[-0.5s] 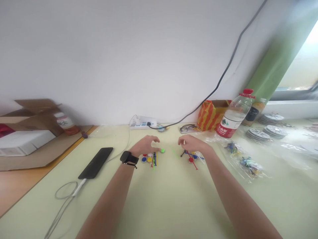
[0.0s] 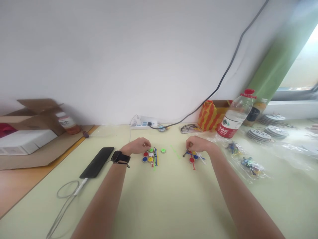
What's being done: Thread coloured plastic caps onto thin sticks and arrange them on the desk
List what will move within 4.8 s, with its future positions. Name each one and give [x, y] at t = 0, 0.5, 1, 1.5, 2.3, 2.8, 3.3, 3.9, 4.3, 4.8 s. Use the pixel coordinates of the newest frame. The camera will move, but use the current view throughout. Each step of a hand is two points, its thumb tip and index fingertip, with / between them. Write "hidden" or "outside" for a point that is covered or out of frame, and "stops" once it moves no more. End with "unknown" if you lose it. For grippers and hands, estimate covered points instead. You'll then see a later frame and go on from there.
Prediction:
black plastic cap: [188, 151] [188, 139] [174, 152] [159, 172] [166, 133] [169, 139] [171, 150] stops
black plastic stick: [187, 152] [185, 140] [173, 152] [156, 172] [167, 131] [171, 140] [179, 149] stops
left hand: [151, 149]/[151, 149] [156, 150]/[154, 148] [157, 148]/[156, 148] [156, 145]/[156, 148] [169, 138]/[166, 129] [172, 141]/[172, 139] [173, 153]/[174, 152] [166, 153]/[168, 150] [169, 151]/[170, 149] [168, 142]/[167, 145]
right hand: [193, 151]/[189, 151] [189, 144]/[188, 142] [177, 156]/[173, 154] [159, 180]/[155, 177] [168, 130]/[168, 135] [172, 140]/[172, 139] [180, 147]/[177, 145] [199, 159]/[196, 156] [200, 158]/[197, 155] [201, 157]/[200, 156]

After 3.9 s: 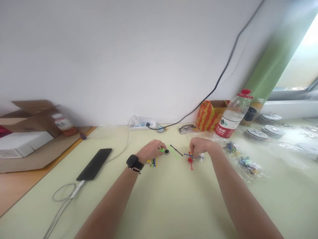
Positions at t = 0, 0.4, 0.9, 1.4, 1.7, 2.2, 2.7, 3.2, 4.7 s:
blue plastic cap: hidden hidden hidden [200, 142] [187, 139] [172, 138] hidden hidden hidden
blue plastic stick: [195, 157] [195, 156] [195, 155] [200, 143] [187, 138] [172, 140] [174, 150] stops
red plastic cap: [190, 160] [190, 160] [190, 160] [190, 160] [190, 160] [190, 160] [190, 160] [190, 160] [166, 147]
red plastic stick: [191, 163] [191, 163] [191, 163] [191, 163] [191, 163] [191, 163] [191, 163] [191, 163] [174, 142]
left hand: [164, 154]/[166, 151] [167, 152]/[168, 150] [166, 143]/[166, 146] [161, 138]/[164, 137] [153, 141]/[162, 138] [170, 141]/[174, 138] [166, 161]/[165, 159] [161, 161]/[160, 156] [172, 153]/[172, 153]
right hand: [197, 159]/[194, 156] [198, 159]/[196, 156] [199, 158]/[198, 156] [199, 145]/[201, 144] [187, 140]/[189, 140] [173, 140]/[173, 139] [174, 149]/[173, 147] [185, 145]/[190, 148] [174, 144]/[173, 145]

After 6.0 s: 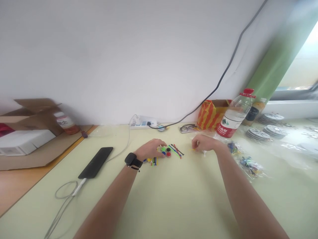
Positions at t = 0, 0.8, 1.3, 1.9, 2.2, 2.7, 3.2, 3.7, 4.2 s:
yellow plastic cap: [195, 146] [169, 140] [162, 160] stops
yellow plastic stick: [186, 143] [172, 139] [173, 149] [173, 149] hidden hidden hidden hidden hidden
white plastic cap: [204, 150] [204, 150] [204, 150] [192, 145] [176, 140] [173, 151] [170, 162] [168, 159] [168, 159]
white plastic stick: [205, 155] [205, 155] [205, 155] [191, 147] [177, 137] [179, 148] hidden hidden hidden
left hand: [166, 156]/[167, 147] [170, 151]/[167, 152] [161, 167]/[164, 163] [172, 144]/[172, 143] [177, 144]/[177, 142] [174, 155]/[176, 154] [172, 170]/[171, 162] [168, 149]/[168, 150] [162, 147]/[161, 148]
right hand: [197, 152]/[195, 150] [174, 143]/[171, 144] [198, 145]/[198, 143] [194, 148]/[192, 147] [178, 141]/[177, 140] [181, 146]/[179, 145] [173, 146]/[175, 146] stops

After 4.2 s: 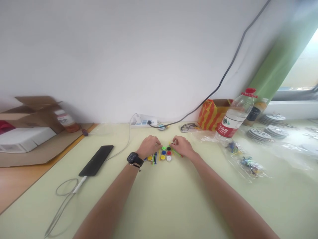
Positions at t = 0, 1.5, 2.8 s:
left hand: [162, 146]/[161, 147] [161, 145]/[161, 145] [158, 122]/[163, 139]
right hand: [171, 146]/[174, 144] [170, 157]/[170, 151] [161, 132]/[161, 142]

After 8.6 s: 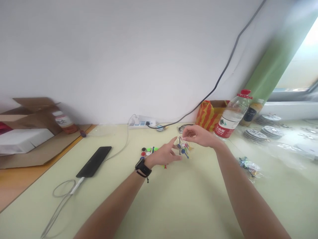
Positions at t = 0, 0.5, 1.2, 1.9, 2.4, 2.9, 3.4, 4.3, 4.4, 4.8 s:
small clear plastic bag: [184, 145] [187, 138] [191, 124] [196, 133] hidden hidden hidden hidden hidden hidden
black plastic cap: hidden hidden hidden [181, 160] [178, 153] [174, 146] [170, 139] [174, 152] [174, 153] hidden
black plastic stick: hidden hidden [182, 160] [184, 165] [174, 140] [172, 140] [173, 140] [185, 152] stops
yellow plastic cap: hidden hidden [193, 150] [193, 150] [193, 150] [193, 150] [193, 150] [193, 150] [194, 150] [184, 141]
yellow plastic stick: hidden hidden hidden hidden hidden [198, 155] [198, 155] [198, 155] [198, 154] [185, 141]
red stick with cap: hidden hidden [187, 149] [187, 149] [185, 148] [196, 167] stops
blue stick with cap: [183, 151] [185, 154] [207, 187] stops
left hand: [183, 159]/[180, 137] [184, 159]/[183, 154] [187, 158]/[181, 149] [184, 162]/[186, 162] [173, 140]/[173, 144] [173, 140]/[173, 141] [175, 139]/[173, 139] [176, 156]/[176, 157] [175, 156]/[173, 157] [178, 149]/[180, 141]
right hand: [184, 140]/[185, 140] [190, 127]/[189, 126] [193, 124]/[195, 119] [196, 132]/[196, 131] [186, 156]/[186, 151] [181, 154]/[181, 149] [173, 139]/[173, 139] [190, 148]/[190, 146] [195, 151]/[196, 148] [185, 148]/[185, 144]

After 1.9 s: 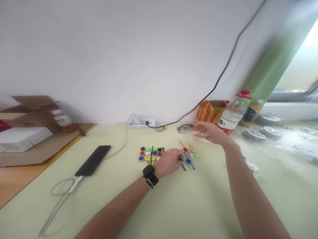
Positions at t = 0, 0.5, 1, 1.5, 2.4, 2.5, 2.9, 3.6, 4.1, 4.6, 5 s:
black plastic cap: [180, 159] [176, 153] [173, 146] [169, 139] [172, 151] [173, 153] hidden hidden hidden hidden hidden
black plastic stick: [182, 165] [173, 140] [171, 140] [172, 139] [184, 152] stops
yellow plastic cap: [191, 149] [191, 149] [191, 149] [191, 149] [191, 149] [193, 149] [183, 141] [178, 142] [177, 142] [178, 153] [177, 153]
yellow plastic stick: hidden hidden [196, 155] [196, 155] [196, 155] [196, 154] [184, 141] [179, 141] [178, 140] [187, 141] [187, 149]
red stick with cap: [185, 149] [184, 148] [195, 166] stops
left hand: [183, 162]/[185, 161] [172, 139]/[172, 144] [172, 140]/[172, 140] [174, 139]/[172, 139] [175, 156]/[175, 157] [174, 156]/[172, 156] [177, 149]/[179, 140] [177, 144]/[179, 143] [179, 144]/[180, 143] [179, 156]/[180, 155] [179, 157]/[181, 155]
right hand: [195, 132]/[195, 130] [184, 155]/[185, 151] [180, 153]/[180, 149] [172, 139]/[172, 139] [189, 148]/[189, 145] [194, 151]/[195, 148] [183, 147]/[184, 143] [181, 143]/[178, 141] [179, 143]/[177, 141] [191, 145]/[187, 144] [194, 156]/[195, 153]

